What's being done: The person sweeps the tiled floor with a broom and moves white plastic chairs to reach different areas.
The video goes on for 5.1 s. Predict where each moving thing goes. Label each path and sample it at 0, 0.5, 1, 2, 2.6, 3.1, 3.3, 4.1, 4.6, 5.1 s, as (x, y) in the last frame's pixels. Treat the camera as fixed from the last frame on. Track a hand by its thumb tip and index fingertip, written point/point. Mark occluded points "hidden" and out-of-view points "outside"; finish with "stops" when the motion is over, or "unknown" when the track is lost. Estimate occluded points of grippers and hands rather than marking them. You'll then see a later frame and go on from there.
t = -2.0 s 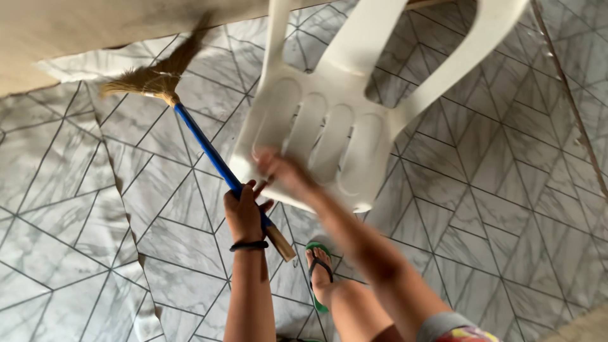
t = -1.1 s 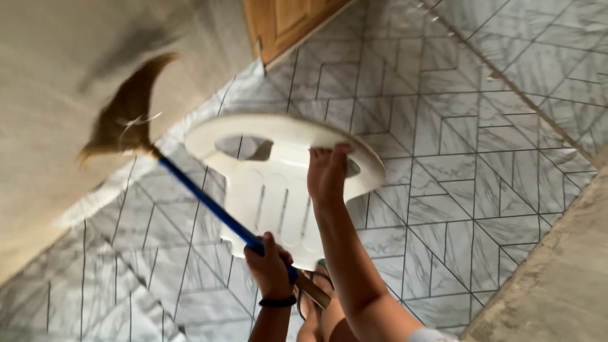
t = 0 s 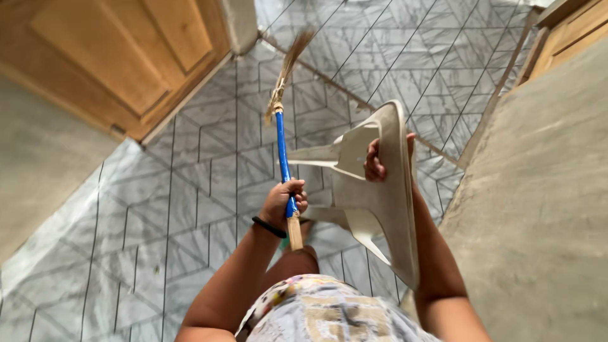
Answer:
grass broom with blue handle: (280, 128) (356, 23) outside outside outside outside outside outside outside outside
white plastic chair: (366, 185) (414, 92) (444, 9) outside outside outside outside outside outside hidden
left hand: (300, 180)/(296, 186) (372, 74)/(372, 72) (391, 24)/(390, 20) outside outside outside outside outside outside outside
right hand: (418, 134)/(373, 153) (491, 38)/(445, 53) outside outside outside outside outside outside outside outside

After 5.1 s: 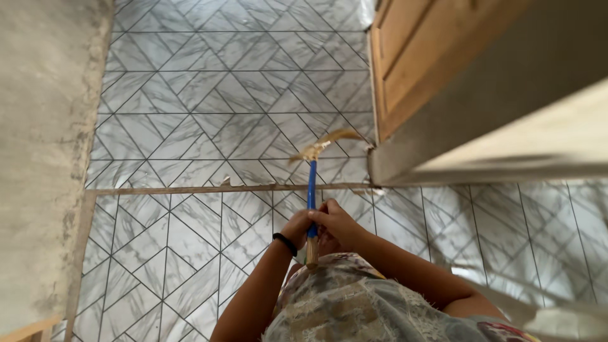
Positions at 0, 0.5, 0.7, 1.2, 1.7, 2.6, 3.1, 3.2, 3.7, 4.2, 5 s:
grass broom with blue handle: (313, 171) (252, 43) (216, 9) outside outside outside outside outside outside outside outside
left hand: (319, 214)/(321, 217) (289, 96)/(291, 104) (266, 58)/(271, 66) outside outside outside outside outside outside outside outside
right hand: (312, 211)/(317, 212) (283, 100)/(279, 100) (262, 57)/(259, 57) outside outside outside outside outside outside outside outside

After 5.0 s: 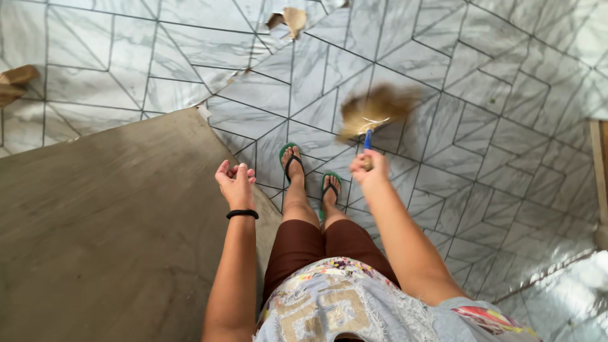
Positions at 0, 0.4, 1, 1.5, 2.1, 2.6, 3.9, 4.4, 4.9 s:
grass broom with blue handle: (369, 134) (296, 125) (452, 174) (224, 81) (420, 97) outside (479, 176) (527, 99) (532, 89)
left hand: (243, 166)/(228, 161) (280, 170)/(264, 161) (352, 167)/(345, 158) (234, 140)/(226, 142) (272, 124)/(261, 125) (317, 84)/(300, 81) (430, 164)/(424, 146) (475, 141)/(470, 151) (579, 60)/(560, 65)
right hand: (360, 150)/(363, 155) (313, 156)/(312, 153) (420, 189)/(428, 188) (256, 121)/(253, 112) (401, 98)/(403, 104) (338, 25)/(340, 24) (471, 195)/(473, 200) (487, 159)/(487, 152) (517, 119)/(520, 122)

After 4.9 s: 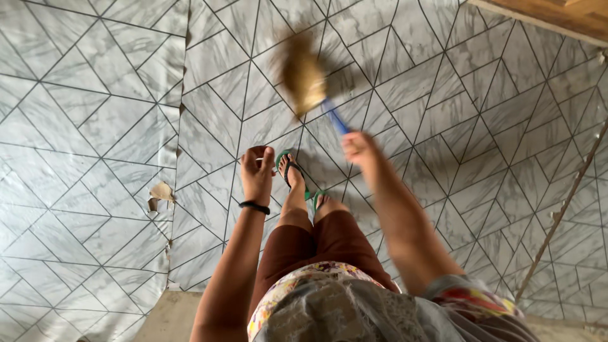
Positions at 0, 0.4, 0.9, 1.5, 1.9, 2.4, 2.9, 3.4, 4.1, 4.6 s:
grass broom with blue handle: (329, 106) (320, 69) (317, 45) (281, 25) (439, 19) outside (488, 19) outside (470, 19) (408, 43)
left hand: (269, 149)/(269, 153) (300, 138)/(296, 136) (284, 117)/(275, 116) (302, 110)/(289, 112) (315, 100)/(301, 104) (307, 105)/(292, 108) (338, 84)/(321, 84) (381, 69)/(364, 59) (401, 59)/(383, 46) (388, 80)/(374, 65)
right hand: (343, 137)/(347, 136) (328, 135)/(328, 137) (327, 91)/(325, 80) (313, 64)/(313, 62) (409, 46)/(408, 52) (296, 35)/(295, 29) (454, 60)/(457, 63) (438, 49)/(438, 43) (463, 65)/(465, 61) (406, 125)/(390, 115)

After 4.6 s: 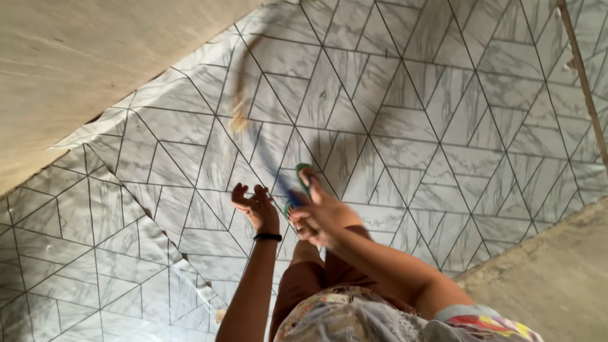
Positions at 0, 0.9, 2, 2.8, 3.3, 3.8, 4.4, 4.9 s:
grass broom with blue handle: (253, 138) (375, 101) (382, 80) outside (371, 33) outside outside outside
left hand: (259, 184)/(241, 182) (353, 144)/(334, 140) (402, 104)/(382, 96) (415, 7)/outside outside outside outside outside
right hand: (305, 195)/(291, 192) (391, 166)/(377, 169) (405, 162)/(397, 146) (468, 62)/(454, 75) (414, 47)/(410, 42) (516, 5)/(515, 1) outside outside

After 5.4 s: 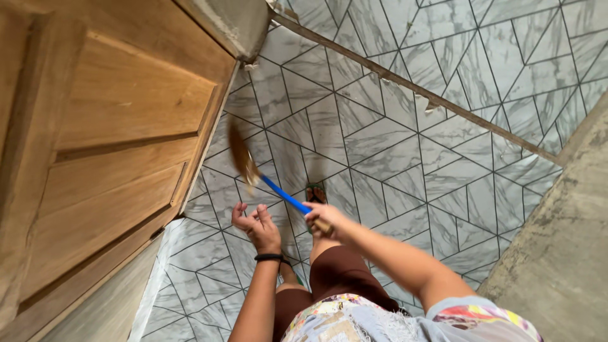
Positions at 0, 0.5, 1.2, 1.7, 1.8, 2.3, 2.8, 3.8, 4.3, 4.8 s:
grass broom with blue handle: (266, 181) (343, 48) (398, 78) (385, 257) (362, 299) (348, 142) (309, 297) (344, 274) (317, 324) (408, 248)
left hand: (261, 206)/(240, 203) (281, 192)/(261, 186) (299, 167)/(282, 153) (336, 178)/(344, 174) (331, 189)/(350, 184) (339, 193)/(356, 184) (339, 233)/(357, 228) (333, 255)/(350, 253) (353, 278)/(370, 275) (388, 316)/(407, 315)
right hand: (312, 208)/(306, 194) (346, 125)/(347, 115) (383, 159)/(391, 140) (317, 313)/(338, 305) (293, 322)/(312, 323) (308, 230)/(322, 225) (231, 294)/(245, 300) (260, 271)/(272, 271) (291, 325)/(286, 321) (317, 293)/(321, 289)

